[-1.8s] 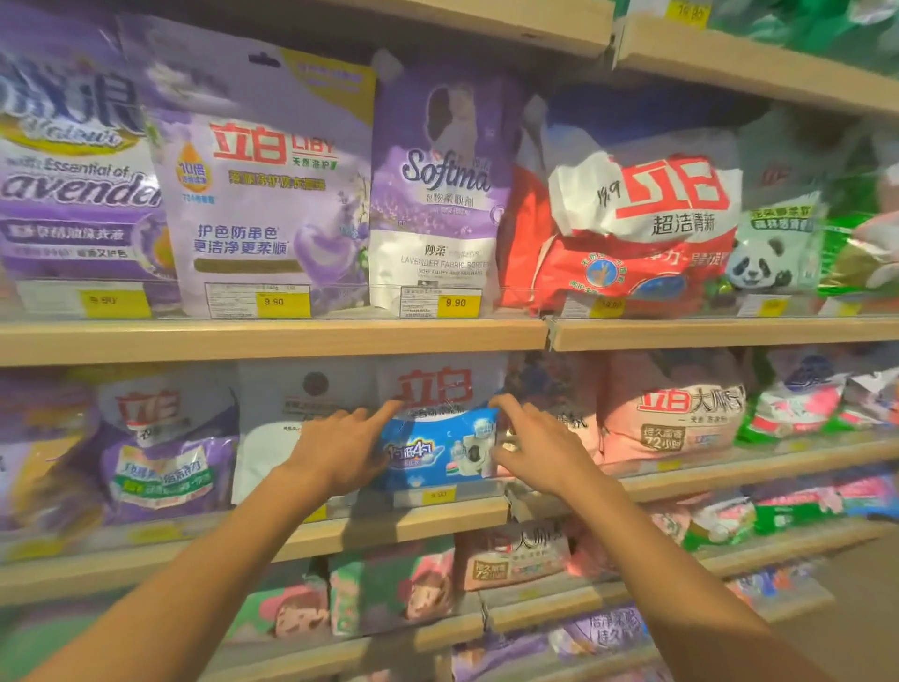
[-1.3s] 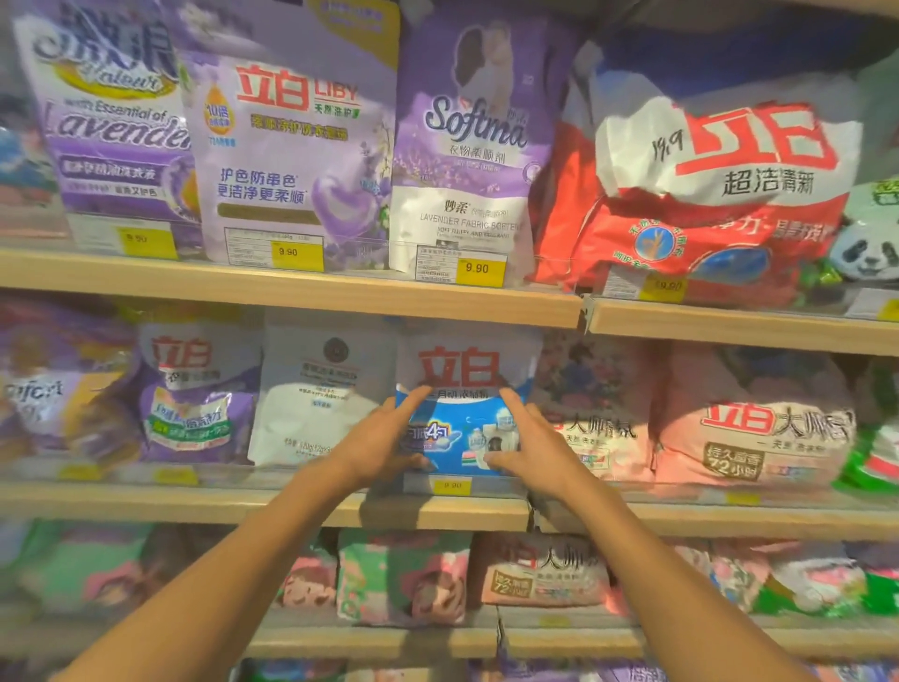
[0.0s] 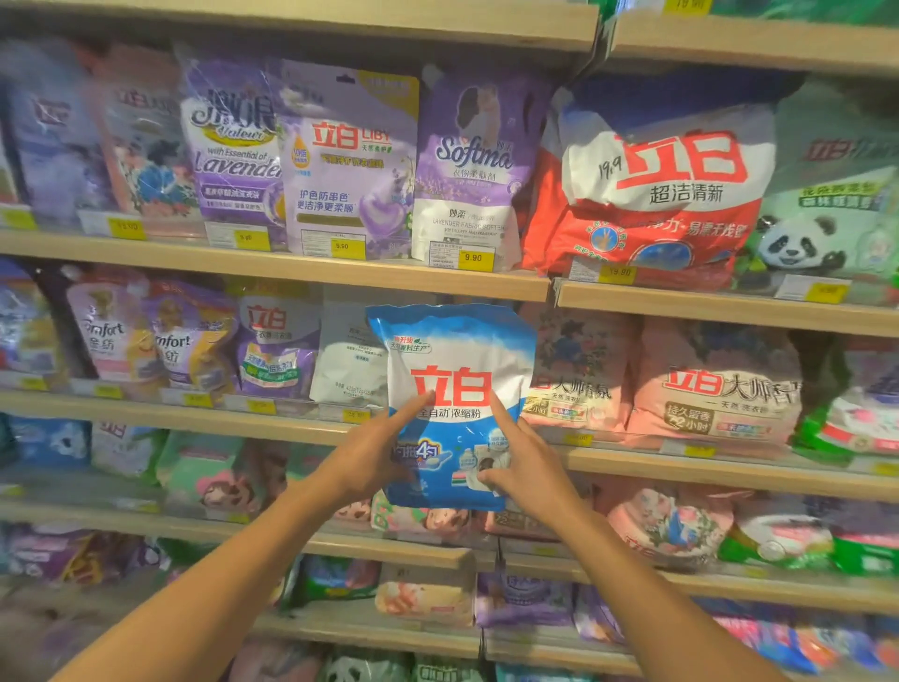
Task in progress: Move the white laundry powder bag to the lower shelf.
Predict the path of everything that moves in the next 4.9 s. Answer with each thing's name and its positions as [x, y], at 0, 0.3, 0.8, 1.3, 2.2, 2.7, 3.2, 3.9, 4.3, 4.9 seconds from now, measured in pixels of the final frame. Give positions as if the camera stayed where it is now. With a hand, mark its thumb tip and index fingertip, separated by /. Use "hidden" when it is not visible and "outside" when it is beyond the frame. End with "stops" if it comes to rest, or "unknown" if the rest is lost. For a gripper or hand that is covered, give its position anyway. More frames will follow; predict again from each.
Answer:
white and blue laundry powder bag: [452, 405] [397, 395] [26, 393] outside outside outside outside outside outside [5, 436]
left hand: [409, 475]/[431, 392] [356, 480]/[375, 382] outside outside outside outside outside outside outside outside
right hand: [478, 472]/[487, 385] [437, 466]/[438, 367] [108, 482]/[76, 353] outside outside outside outside outside [0, 465]/outside [22, 471]/[27, 422]

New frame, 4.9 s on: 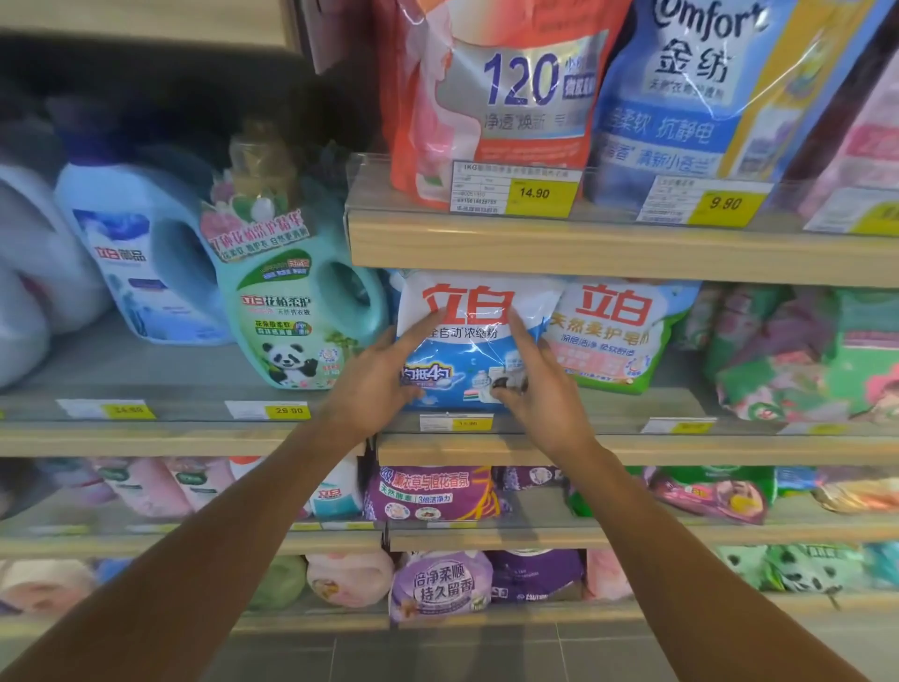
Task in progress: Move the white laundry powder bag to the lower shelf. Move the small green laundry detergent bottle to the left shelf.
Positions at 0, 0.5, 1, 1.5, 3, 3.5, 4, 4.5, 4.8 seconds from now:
left hand: [420, 389]/[440, 304] [400, 397]/[408, 340] [123, 450]/[144, 369] unknown
right hand: [494, 390]/[513, 307] [517, 401]/[522, 364] [538, 511]/[570, 498] unknown

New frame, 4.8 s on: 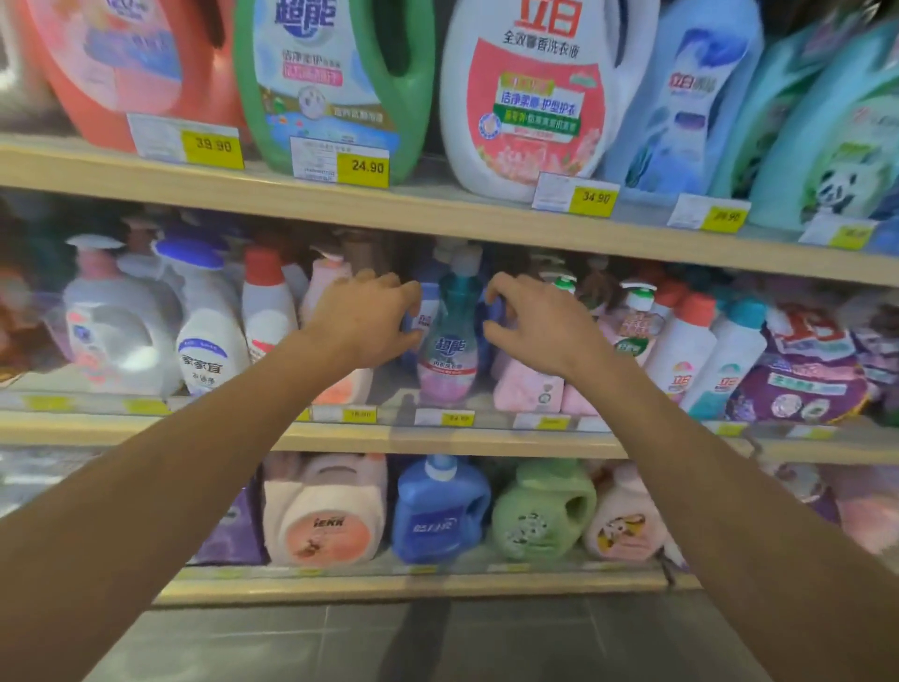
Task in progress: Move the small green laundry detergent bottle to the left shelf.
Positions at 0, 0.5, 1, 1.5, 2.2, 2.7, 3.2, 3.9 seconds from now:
small green and pink detergent bottle: [451, 335] [451, 329] [453, 328] [442, 326] [213, 359] outside outside outside
left hand: [421, 334]/[407, 308] [430, 366]/[429, 323] [461, 371]/[434, 317] [461, 364]/[431, 307] [240, 428]/[206, 321] [18, 460]/outside outside outside
right hand: [487, 325]/[492, 302] [462, 360]/[465, 332] [462, 367]/[462, 329] [454, 371]/[451, 329] [237, 413]/[214, 341] outside outside outside

